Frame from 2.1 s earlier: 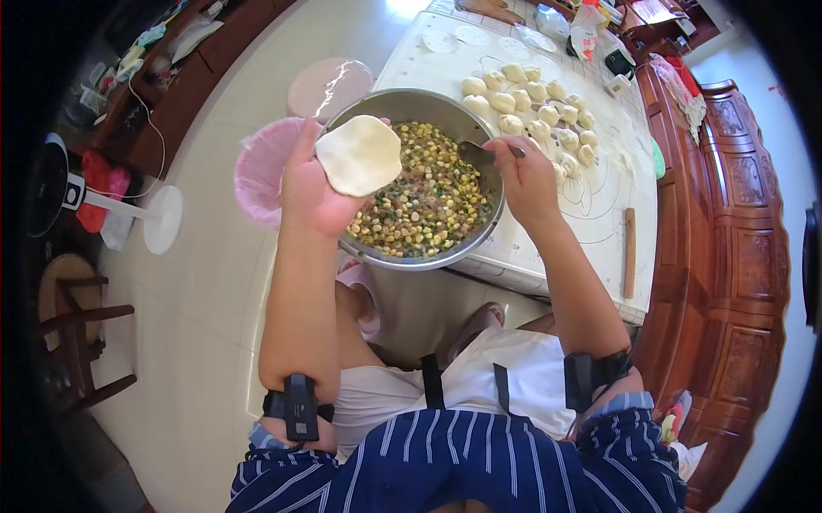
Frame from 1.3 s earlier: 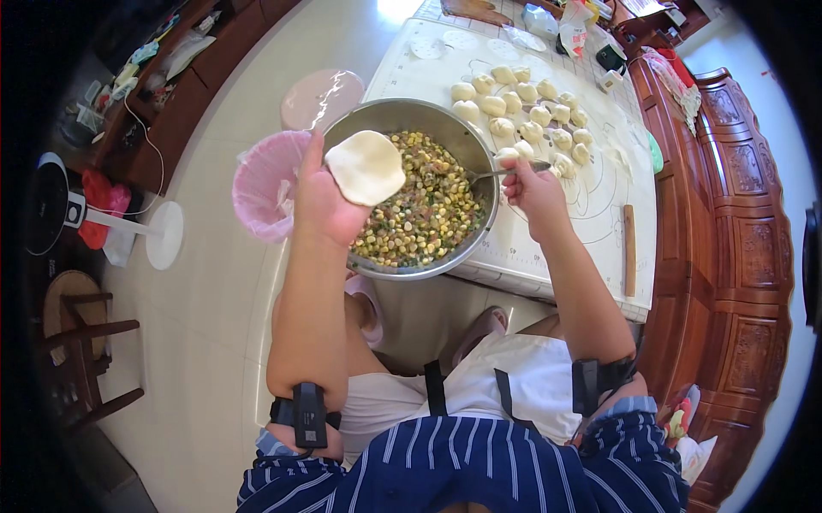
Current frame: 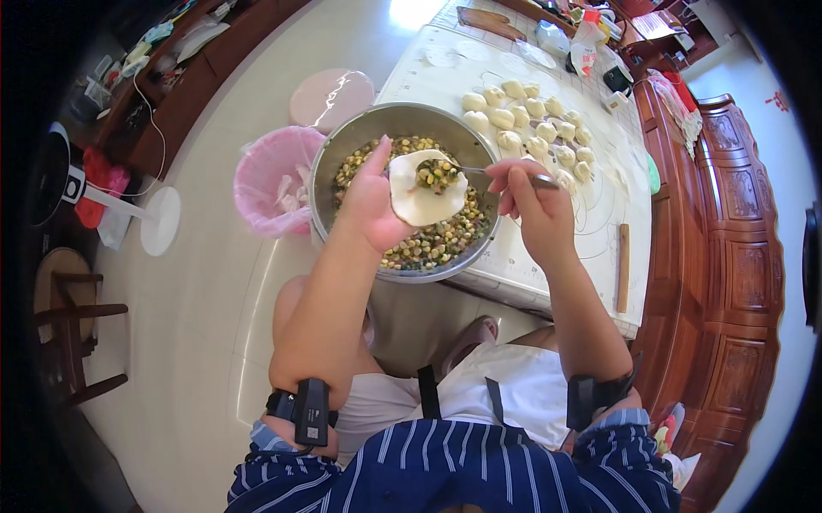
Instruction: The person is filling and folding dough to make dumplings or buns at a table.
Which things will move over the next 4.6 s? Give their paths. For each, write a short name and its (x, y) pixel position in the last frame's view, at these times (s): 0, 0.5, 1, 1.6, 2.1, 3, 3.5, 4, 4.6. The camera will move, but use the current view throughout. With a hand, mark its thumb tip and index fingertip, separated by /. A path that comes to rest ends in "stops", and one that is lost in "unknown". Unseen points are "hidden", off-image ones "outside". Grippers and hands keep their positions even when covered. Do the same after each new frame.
round dough wrapper (bun): (426, 187) (423, 181) (389, 174) (379, 173) (369, 168) (426, 186) (425, 183) (425, 185) (397, 175)
metal spoon: (488, 172) (477, 185) (489, 160) (482, 171) (480, 182) (463, 196) (464, 203) (482, 188) (503, 206)
left hand: (386, 140)/(440, 149) (382, 139)/(434, 146) (349, 135)/(393, 136) (343, 134)/(384, 134) (337, 133)/(372, 130) (387, 142)/(437, 148) (384, 139)/(435, 146) (384, 141)/(435, 148) (363, 131)/(405, 134)
right hand: (515, 167)/(491, 174) (492, 223)/(483, 205) (506, 159)/(493, 161) (489, 161)/(476, 164) (510, 173)/(495, 175) (486, 229)/(468, 217) (486, 239)/(474, 227) (514, 177)/(498, 179) (531, 204)/(516, 206)

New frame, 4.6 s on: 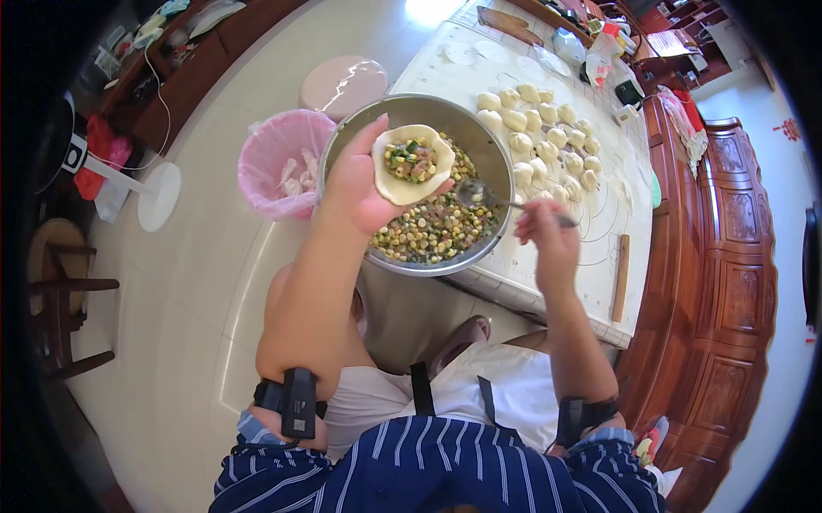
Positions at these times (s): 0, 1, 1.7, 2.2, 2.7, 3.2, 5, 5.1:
round dough wrapper (bun): (412, 164) (449, 186) (446, 181) (451, 186) (445, 185) (445, 188) (442, 206) (439, 196)
left hand: (382, 117)/(423, 125) (429, 140)/(463, 148) (436, 150)/(456, 148) (443, 153)/(463, 151) (455, 171)/(466, 159) (457, 176)/(465, 164) (458, 181)/(461, 175) (452, 176)/(460, 171)
right hand: (543, 206)/(527, 206) (468, 222)/(474, 210) (463, 212)/(488, 187) (468, 212)/(487, 190) (466, 204)/(476, 195) (463, 202)/(483, 189) (468, 212)/(483, 200) (465, 215)/(482, 201)

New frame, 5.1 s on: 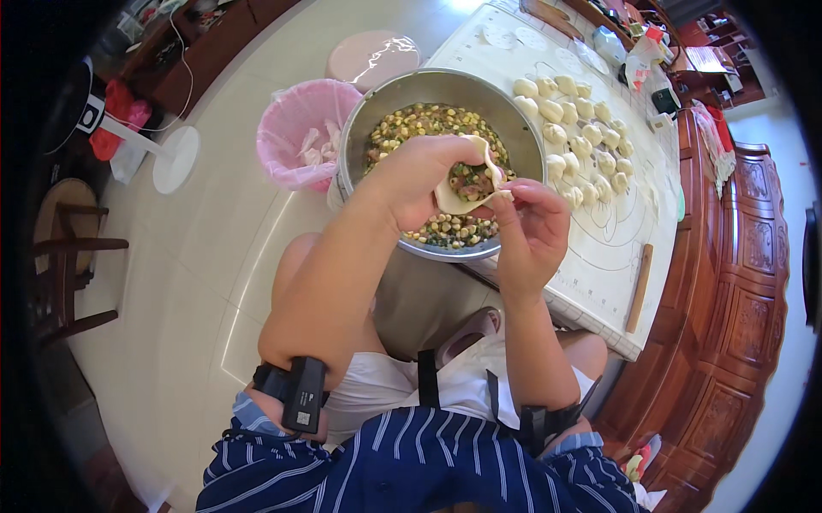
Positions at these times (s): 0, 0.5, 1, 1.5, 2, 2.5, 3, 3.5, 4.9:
left hand: (487, 157)/(494, 154) (490, 167)/(496, 161) (480, 164)/(482, 159) (464, 137)/(480, 148) (478, 162)/(478, 152) (465, 146)/(488, 143) (479, 160)/(488, 139) (484, 176)/(496, 150) (469, 154)/(491, 149)
right hand: (496, 200)/(515, 188) (485, 195)/(503, 177) (478, 199)/(489, 190) (499, 196)/(508, 188) (476, 204)/(492, 195) (492, 198)/(512, 197) (476, 199)/(500, 196) (479, 210)/(518, 191) (496, 197)/(531, 180)

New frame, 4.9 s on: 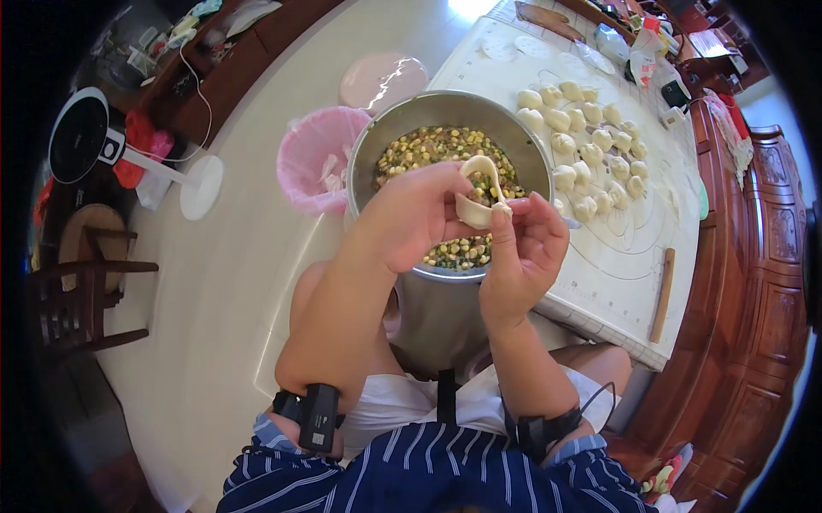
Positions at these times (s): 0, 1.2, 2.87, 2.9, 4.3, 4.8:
left hand: (465, 177)/(489, 169) (486, 196)/(495, 176) (470, 175)/(484, 163) (469, 174)/(485, 162) (470, 169)/(488, 160) (475, 187)/(475, 168)
right hand: (496, 218)/(530, 198) (478, 216)/(531, 185) (493, 217)/(540, 186) (494, 213)/(540, 184) (495, 198)/(528, 174) (461, 221)/(501, 173)

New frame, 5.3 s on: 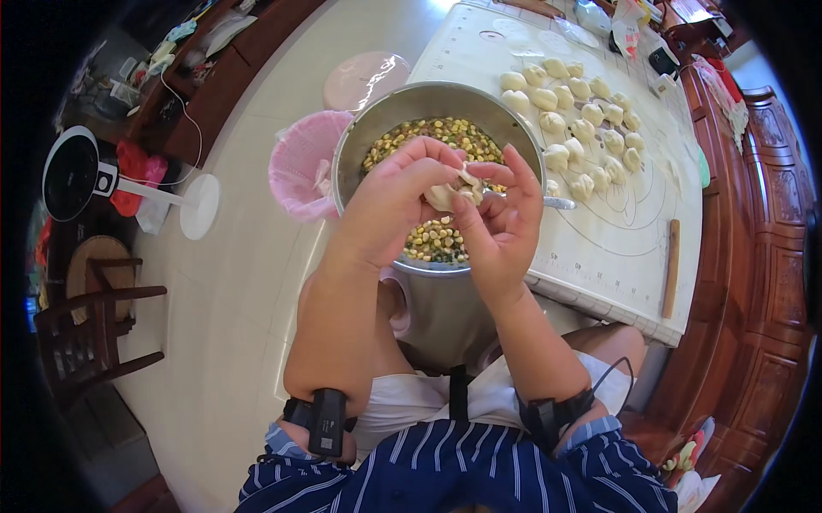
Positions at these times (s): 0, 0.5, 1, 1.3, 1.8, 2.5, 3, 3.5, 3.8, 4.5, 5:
round dough wrapper (bun): (453, 190) (462, 184) (456, 185) (455, 189) (461, 187) (435, 184) (449, 196) (446, 203) (447, 221) (441, 171) (428, 179)
left hand: (445, 167)/(452, 161) (432, 165)/(465, 155) (439, 165)/(460, 154) (438, 165)/(461, 153) (443, 175)/(468, 153) (398, 136)/(459, 139) (439, 142)/(462, 163) (442, 136)/(463, 182) (453, 143)/(477, 198) (376, 129)/(453, 113) (379, 121)/(462, 119)
right hand: (461, 202)/(508, 149) (468, 194)/(494, 159) (458, 199)/(482, 157) (458, 204)/(485, 158) (463, 200)/(482, 160) (449, 186)/(471, 140) (453, 212)/(448, 170) (462, 225)/(443, 177) (473, 224)/(432, 194) (455, 187)/(458, 143) (444, 190)/(447, 170)

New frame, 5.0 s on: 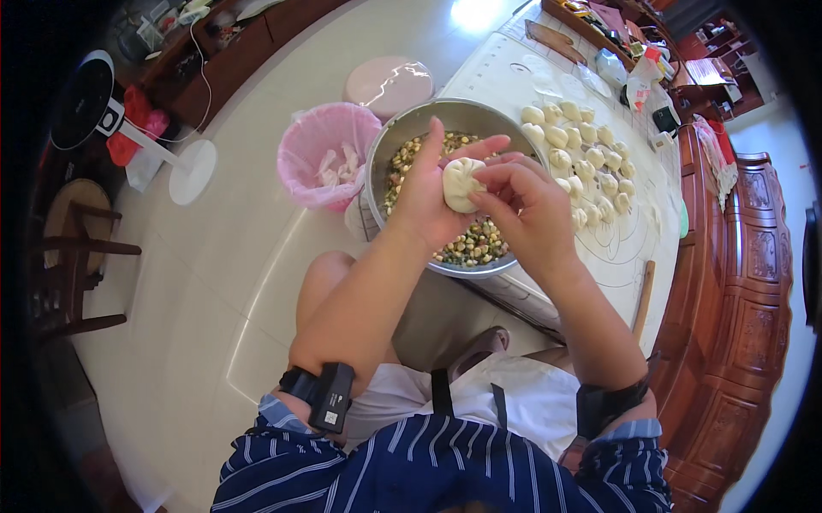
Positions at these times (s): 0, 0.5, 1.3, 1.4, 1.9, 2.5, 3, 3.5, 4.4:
round dough wrapper (bun): (464, 185) (479, 212) (470, 176) (470, 178) (476, 190) (481, 190) (473, 185) (487, 183) (501, 191)
left hand: (427, 123)/(500, 140) (463, 133)/(534, 183) (396, 125)/(485, 113) (397, 124)/(487, 115) (453, 136)/(508, 148) (423, 132)/(506, 130) (429, 130)/(505, 122) (438, 135)/(493, 117) (458, 144)/(509, 139)
right hand: (479, 197)/(486, 180) (507, 219)/(498, 205) (484, 187)/(499, 184) (482, 187)/(497, 184) (495, 200)/(504, 185) (500, 198)/(503, 184) (527, 205)/(541, 160) (465, 200)/(518, 142) (521, 204)/(528, 187)

